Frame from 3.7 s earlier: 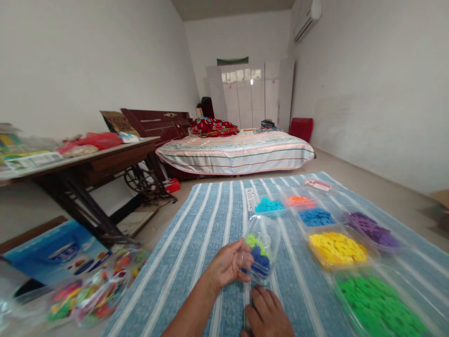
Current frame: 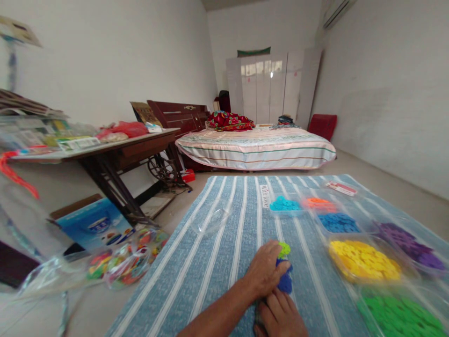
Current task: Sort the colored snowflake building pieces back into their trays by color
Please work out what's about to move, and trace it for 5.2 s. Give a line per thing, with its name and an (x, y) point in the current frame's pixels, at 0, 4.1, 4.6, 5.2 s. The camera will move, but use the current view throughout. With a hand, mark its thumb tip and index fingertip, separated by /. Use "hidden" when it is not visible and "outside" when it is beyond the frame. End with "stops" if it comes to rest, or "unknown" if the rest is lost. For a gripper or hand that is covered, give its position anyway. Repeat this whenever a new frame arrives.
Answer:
bunch of dark blue and lime snowflake pieces: (283, 266) (285, 276) (282, 268) (282, 268)
left hand: (289, 266)/(286, 249) (287, 272)/(284, 260) (284, 268)/(283, 254) (281, 268)/(282, 252)

